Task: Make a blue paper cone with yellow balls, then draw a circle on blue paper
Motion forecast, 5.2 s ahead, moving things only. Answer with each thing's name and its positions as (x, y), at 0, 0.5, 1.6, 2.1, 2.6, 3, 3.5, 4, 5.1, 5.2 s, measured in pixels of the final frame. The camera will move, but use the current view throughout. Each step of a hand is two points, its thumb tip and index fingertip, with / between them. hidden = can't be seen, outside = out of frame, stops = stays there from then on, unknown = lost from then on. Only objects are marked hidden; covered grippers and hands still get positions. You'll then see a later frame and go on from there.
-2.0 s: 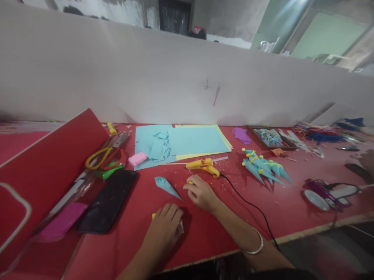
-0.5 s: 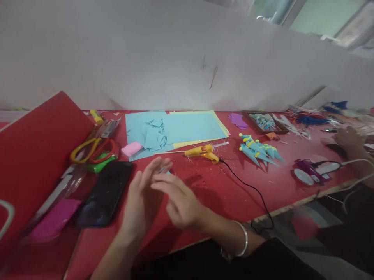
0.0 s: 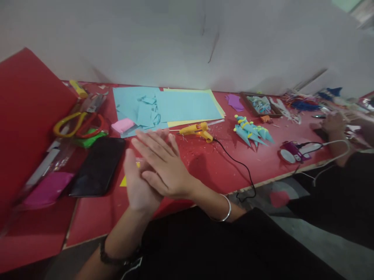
blue paper cone: (159, 149) (159, 149) (159, 149) (153, 145) (160, 141) (164, 143) (152, 144) (152, 147) (161, 152) (161, 151)
large yellow clay ball: hidden (155, 167) (179, 148) hidden hidden hidden (170, 140) (170, 141) (174, 134) (177, 132)
left hand: (127, 144)/(153, 124) (112, 140)/(152, 121) unknown
right hand: (137, 173)/(129, 143) (135, 174)/(127, 143) (174, 151)/(166, 150) (155, 155)/(149, 153) (158, 146)/(157, 143) (163, 153)/(158, 137) (169, 144)/(164, 135) (171, 144)/(164, 139) (178, 134)/(174, 130) (180, 133)/(175, 128)

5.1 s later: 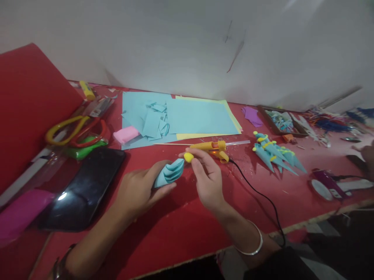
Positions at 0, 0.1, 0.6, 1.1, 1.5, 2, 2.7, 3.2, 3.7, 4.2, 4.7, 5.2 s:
blue paper cone: (167, 175) (168, 174) (168, 175) (169, 176) (167, 174) (166, 174) (165, 173) (165, 170) (166, 180) (172, 168) (169, 184) (170, 187)
large yellow clay ball: (188, 157) (192, 155) (190, 158) (187, 159) (184, 159) (182, 158) (181, 156) (179, 162) (175, 183) (177, 149) (168, 152) (168, 162)
plastic bag of yellow clay: (116, 224) (116, 224) (116, 224) (116, 224) (116, 224) (116, 224) (116, 224) (116, 224) (116, 224) (116, 224) (116, 224) (137, 209)
left hand: (173, 180)/(168, 164) (172, 179)/(168, 165) (173, 179)/(168, 166) (172, 180)/(168, 166) (170, 178)/(166, 166) (167, 176)/(164, 166) (167, 175)/(164, 165) (166, 173)/(168, 162) (173, 178)/(176, 176) (171, 176)/(177, 174) (149, 175)/(148, 178) unknown
right hand: (194, 158)/(188, 151) (196, 158)/(189, 150) (197, 159)/(188, 152) (192, 163)/(183, 152) (190, 168)/(180, 151) (188, 169)/(180, 149) (186, 173)/(185, 144) (181, 175)/(181, 148) (175, 192)/(166, 176) (169, 182)/(169, 158) (165, 182)/(163, 180) (165, 180)/(183, 189)

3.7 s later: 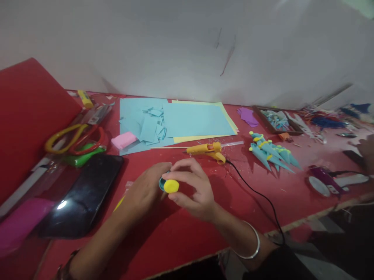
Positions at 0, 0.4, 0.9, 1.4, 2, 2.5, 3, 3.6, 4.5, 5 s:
blue paper cone: (162, 184) (167, 172) (165, 188) (167, 191) (171, 201) (171, 201) (171, 201) (171, 201) (163, 169) (152, 169)
large yellow clay ball: (171, 186) (172, 153) (164, 157) (165, 165) (166, 167) (166, 167) (166, 167) (166, 167) (169, 152) (159, 146)
plastic bag of yellow clay: (121, 201) (121, 201) (121, 201) (135, 199) (151, 197) (157, 202) (133, 197) (113, 193) stops
left hand: (170, 182)/(173, 179) (167, 180)/(174, 177) (146, 179)/(146, 182) unknown
right hand: (169, 195)/(161, 180) (165, 185)/(165, 162) (162, 186)/(160, 183) (163, 183)/(180, 192) (155, 199)/(151, 192) (152, 204)/(156, 204) (176, 168)/(172, 164) (174, 167)/(171, 165) (171, 173)/(157, 171) (215, 179)/(203, 189)

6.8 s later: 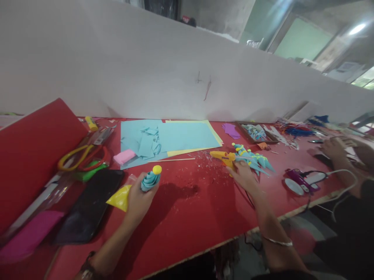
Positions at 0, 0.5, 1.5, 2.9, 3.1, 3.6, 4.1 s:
blue paper cone: (150, 181) (155, 171) (158, 173) (167, 174) stops
large yellow clay ball: (157, 170) (160, 156) (155, 155) (165, 159) (166, 159) stops
left hand: (157, 180)/(152, 185) (166, 175)/(158, 182) (170, 182)/(165, 185) (180, 192)/(178, 194) stops
right hand: (228, 165)/(230, 167) (213, 175)/(204, 172) (179, 169)/(175, 168) (178, 172)/(172, 171) (179, 172)/(172, 171) (175, 175)/(171, 174) (174, 175)/(172, 175)

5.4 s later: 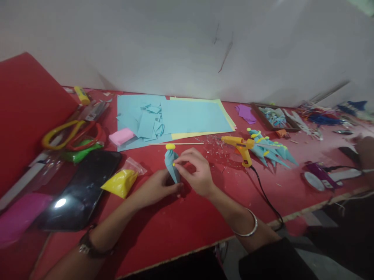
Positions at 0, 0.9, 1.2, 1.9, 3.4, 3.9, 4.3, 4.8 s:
blue paper cone: (171, 164) (171, 165) (171, 164) (112, 162) (156, 155) (151, 151) (157, 152) (160, 152)
large yellow clay ball: (170, 146) (169, 147) (169, 146) (104, 140) (158, 135) (151, 131) (160, 133) (166, 134)
plastic bag of yellow clay: (122, 181) (122, 181) (122, 181) (132, 172) (165, 167) stops
tiny yellow clay ball: (174, 164) (173, 164) (173, 164) (114, 161) (157, 153) (152, 149) (160, 150) (163, 152)
left hand: (184, 186)/(184, 189) (184, 186)/(183, 189) (185, 185)/(182, 189) (133, 177)/(123, 185) (169, 173)/(167, 172) (164, 166)/(164, 167) (164, 167)/(167, 163) (166, 167)/(169, 167)
right hand: (177, 164)/(174, 165) (177, 167)/(171, 168) (187, 161)/(179, 162) (176, 167)/(168, 168) (174, 165)/(171, 168) (173, 170)/(170, 168) (171, 167)/(171, 174) (172, 165)/(170, 168)

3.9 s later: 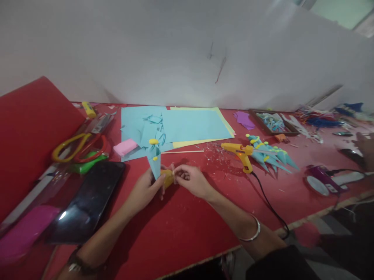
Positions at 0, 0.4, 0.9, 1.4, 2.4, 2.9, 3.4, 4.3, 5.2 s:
blue paper cone: (154, 160) (160, 161) (163, 161) (154, 159) (174, 185) (168, 182) (167, 180) (170, 174) (173, 173)
large yellow clay ball: (154, 142) (162, 143) (168, 143) (155, 139) (182, 164) (173, 157) (169, 154) (168, 153) (171, 153)
plastic bag of yellow clay: (168, 178) (168, 177) (169, 179) (170, 179) (161, 173) stops
tiny yellow clay ball: (155, 159) (163, 159) (166, 160) (153, 157) (173, 180) (163, 175) (162, 173) (168, 170) (173, 169)
left hand: (167, 175)/(167, 176) (167, 176)/(170, 172) (169, 176)/(171, 175) (166, 173)/(166, 174) (186, 189)/(178, 204) (179, 180)/(180, 192) (176, 178)/(181, 185) (183, 185)/(178, 175) (185, 187)/(181, 177)
right hand: (175, 179)/(173, 176) (174, 176)/(174, 183) (174, 174)/(173, 177) (186, 159)/(185, 158) (178, 168)/(174, 166) (184, 163)/(184, 168) (186, 160)/(181, 166) (183, 166)/(180, 162) (179, 172)/(175, 170)

